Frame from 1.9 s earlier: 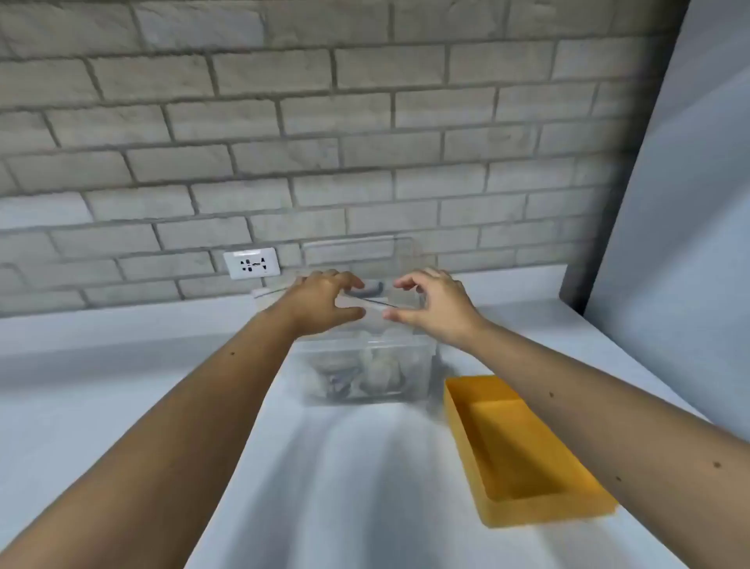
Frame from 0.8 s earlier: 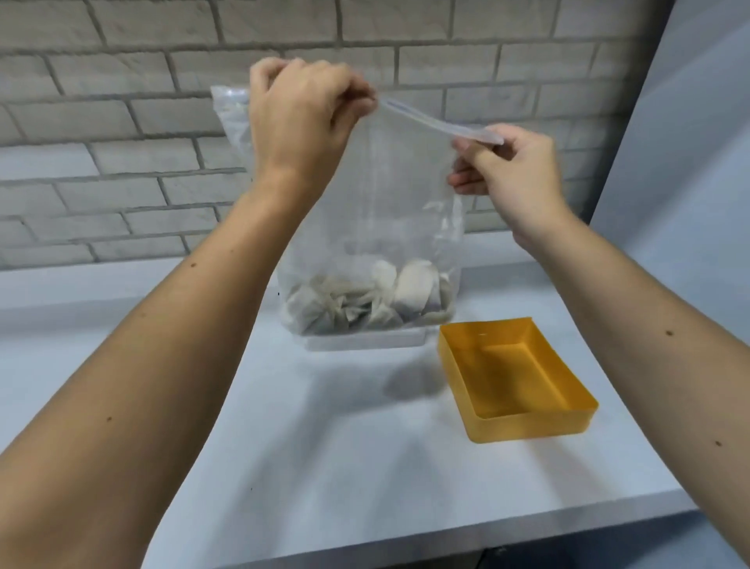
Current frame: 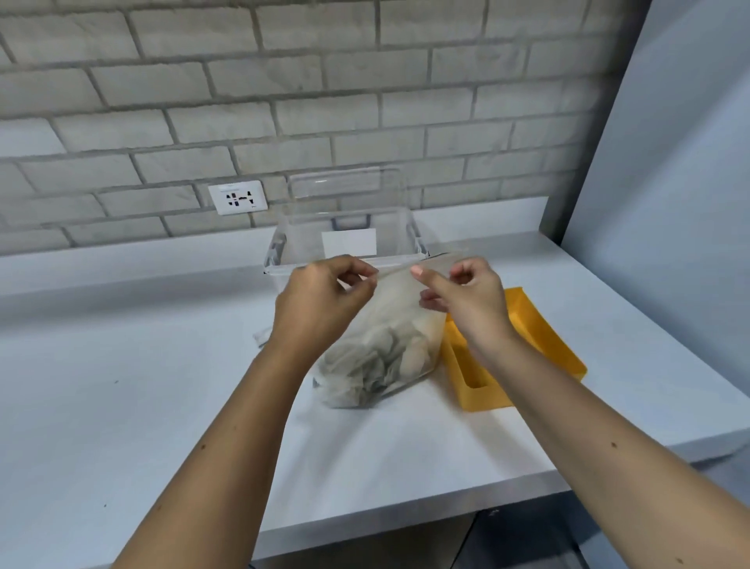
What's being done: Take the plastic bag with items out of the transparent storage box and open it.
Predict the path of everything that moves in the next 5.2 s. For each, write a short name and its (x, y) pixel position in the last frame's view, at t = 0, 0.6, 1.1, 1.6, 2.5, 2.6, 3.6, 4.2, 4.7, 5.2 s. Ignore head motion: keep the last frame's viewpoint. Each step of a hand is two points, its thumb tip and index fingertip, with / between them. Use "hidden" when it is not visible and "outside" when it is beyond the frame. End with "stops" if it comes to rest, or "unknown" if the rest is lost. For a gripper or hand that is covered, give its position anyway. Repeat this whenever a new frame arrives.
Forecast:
clear zip bag of tea bags: (377, 346) (384, 358) (387, 356) (386, 358) (386, 356) (381, 363) (387, 364) (387, 387) (391, 387) (389, 395)
left hand: (376, 276)/(375, 279) (426, 290)/(415, 290) (397, 291)/(412, 302) (381, 261)/(391, 280) (345, 316)/(343, 330) (332, 313)/(325, 330) (341, 322)/(354, 346) (305, 321)/(304, 354) (366, 340)/(357, 326) (363, 315)/(369, 348)
right hand: (415, 269)/(449, 272) (423, 279)/(419, 284) (430, 289)/(427, 299) (450, 283)/(454, 302) (437, 313)/(429, 320) (447, 314)/(442, 321) (446, 275)/(444, 286) (459, 299)/(474, 317) (440, 316)/(438, 312) (418, 316)/(432, 311)

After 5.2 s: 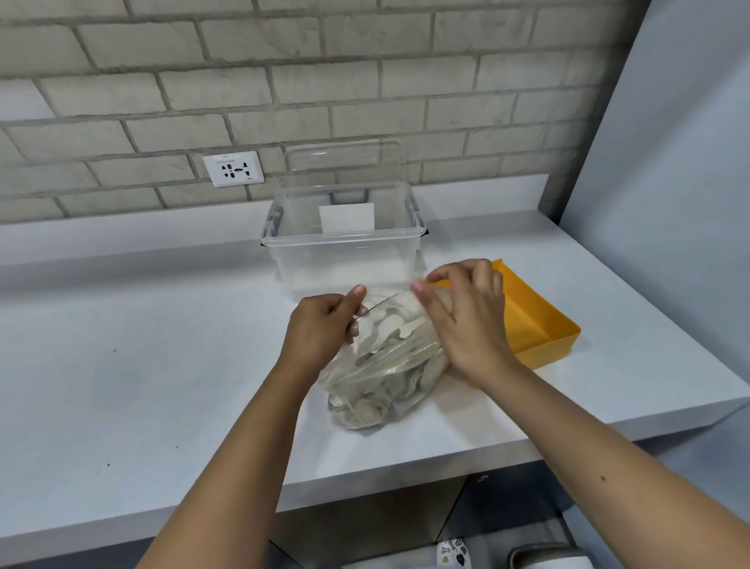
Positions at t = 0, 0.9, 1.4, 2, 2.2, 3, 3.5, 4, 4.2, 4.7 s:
clear zip bag of tea bags: (384, 361) (379, 356) (384, 366) (371, 371) (374, 379) (359, 351) (355, 370) (368, 364) stops
left hand: (361, 285)/(366, 317) (316, 322)/(342, 334) (353, 332)/(344, 330) (318, 312)/(323, 330) (361, 358)/(351, 356) (316, 347)/(324, 340) (311, 347)/(315, 367) (304, 334)/(329, 342) (307, 320)/(312, 336) (317, 354)/(336, 326)
right hand: (414, 285)/(429, 282) (426, 315)/(420, 319) (429, 327)/(423, 324) (403, 327)/(428, 314) (407, 342)/(418, 326) (395, 335)/(426, 296) (389, 317)/(400, 350) (420, 313)/(401, 324) (424, 310)/(403, 325) (407, 351)/(400, 317)

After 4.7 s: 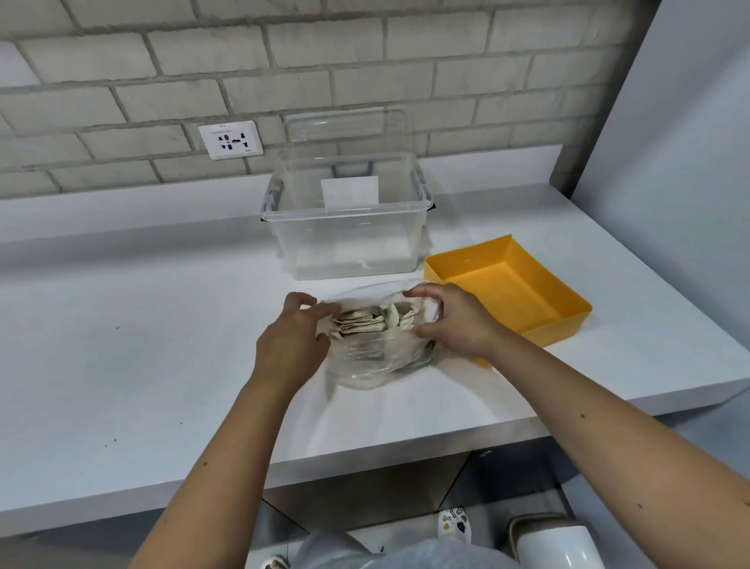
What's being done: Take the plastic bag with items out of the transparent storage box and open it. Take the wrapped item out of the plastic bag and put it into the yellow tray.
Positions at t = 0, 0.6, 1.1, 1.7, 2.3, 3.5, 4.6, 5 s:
small stack of tea bags: hidden hidden hidden (363, 312) (353, 280) (361, 289) (351, 284) (359, 298)
left hand: (320, 332)/(340, 303) (324, 354)/(320, 291) (331, 309)/(334, 291) (352, 314)/(364, 308) (342, 282)/(341, 282) (364, 289)/(370, 288) (349, 289)/(351, 290) (361, 289)/(361, 297)
right hand: (413, 329)/(405, 295) (416, 331)/(402, 272) (387, 308)/(395, 296) (386, 282)/(392, 281) (399, 273)/(401, 276) (368, 267)/(375, 268) (380, 287)/(378, 284) (365, 285)/(368, 280)

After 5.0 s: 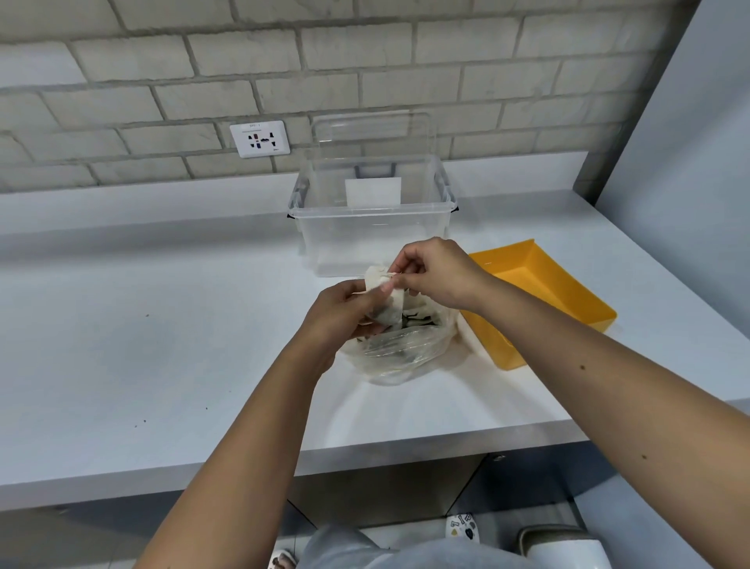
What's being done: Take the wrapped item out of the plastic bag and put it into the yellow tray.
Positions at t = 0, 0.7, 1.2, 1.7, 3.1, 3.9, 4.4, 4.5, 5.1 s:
small stack of tea bags: (383, 294) (373, 294) (373, 293) (392, 298) (430, 254) (445, 237) (443, 247) (444, 250) (455, 245)
white tea bag: hidden hidden hidden hidden (518, 271) (475, 270) (473, 263) (473, 265) (482, 246)
left hand: (386, 286)/(384, 294) (372, 298)/(371, 291) (368, 293)/(371, 290) (397, 295)/(394, 305) (428, 255)/(428, 253) (444, 235)/(442, 231) (442, 244)/(442, 242) (444, 246)/(443, 244) (452, 241)/(450, 242)
right hand: (389, 282)/(393, 278) (427, 307)/(425, 303) (422, 290)/(423, 287) (400, 285)/(400, 282) (527, 267)/(525, 274) (475, 269)/(474, 269) (472, 268)/(477, 282) (473, 275)/(477, 283) (492, 222)/(485, 234)

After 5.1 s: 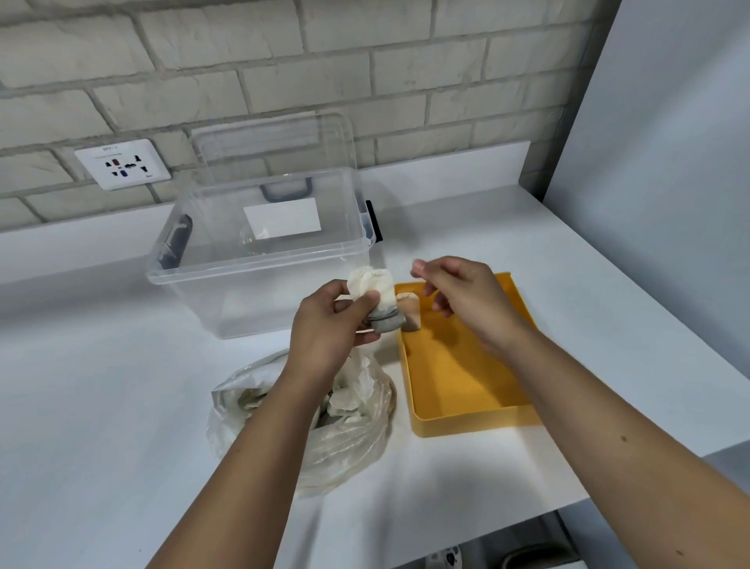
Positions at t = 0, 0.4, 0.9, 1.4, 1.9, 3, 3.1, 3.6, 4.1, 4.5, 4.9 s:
small stack of tea bags: (375, 298) (384, 307) (358, 303) (362, 312) (372, 314) (363, 306) (349, 299) (349, 312) (364, 315) (359, 311) (357, 310)
white tea bag: hidden (393, 302) (420, 330) (411, 317) hidden hidden (408, 310) stops
white tea bag: hidden hidden hidden hidden (387, 327) (406, 311) (424, 294) (411, 319) stops
white tea bag: hidden hidden hidden hidden hidden hidden hidden hidden hidden (405, 305) (413, 332)
left hand: (370, 295)/(370, 293) (408, 316)/(390, 294) (366, 314)/(361, 297) (370, 323)/(365, 306) (366, 306)/(376, 314) (370, 309)/(365, 312) (354, 304)/(349, 309) (345, 313)/(340, 309) (359, 313)/(358, 314) (366, 317)/(360, 319) (348, 313)/(357, 319)
right hand: (418, 264)/(413, 276) (403, 287)/(405, 288) (424, 314)/(428, 317) (413, 299)/(421, 303) (392, 322)/(398, 323) (418, 295)/(416, 298) (438, 288)/(433, 290) (423, 314)/(422, 320) (413, 293)/(414, 295) (415, 306)/(420, 303) (416, 332)/(424, 332)

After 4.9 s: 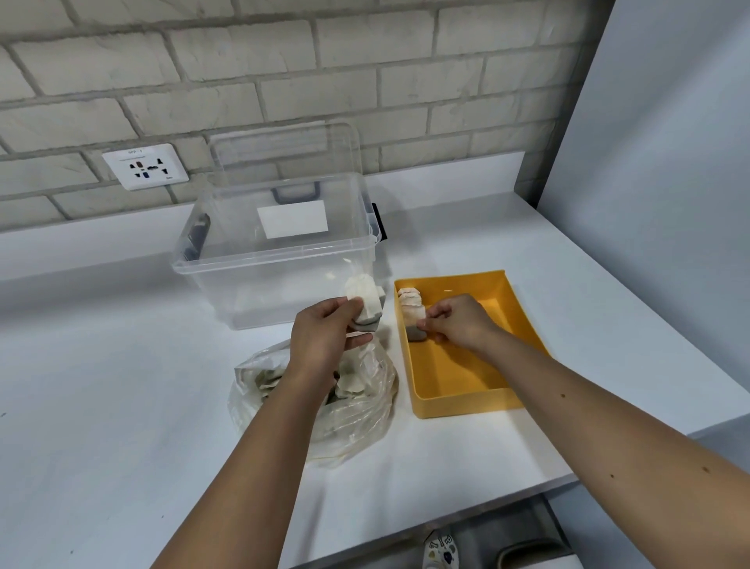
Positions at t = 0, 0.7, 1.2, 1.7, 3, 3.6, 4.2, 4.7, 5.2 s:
small stack of tea bags: (364, 300) (388, 309) hidden hidden hidden hidden hidden hidden hidden
white tea bag: hidden (395, 300) (443, 304) (434, 304) (435, 295) stops
white tea bag: hidden hidden (379, 305) (387, 305) (435, 311) (424, 323) stops
white tea bag: hidden hidden hidden hidden hidden (304, 378) (298, 368) (261, 349) (258, 356)
left hand: (356, 303)/(364, 308) (388, 302)/(385, 305) (373, 301)/(373, 303) (379, 299)/(381, 300) (358, 294)/(362, 293) (282, 388)/(294, 383) (286, 361)/(288, 362) (249, 353)/(253, 356) (243, 356)/(247, 354)
right hand: (417, 324)/(425, 324) (394, 292)/(400, 285) (448, 295)/(452, 296) (435, 293)/(443, 303) (436, 297)/(448, 294) (320, 383)/(316, 379) (308, 370)/(311, 360) (300, 376)/(298, 376) (302, 399)/(291, 381)

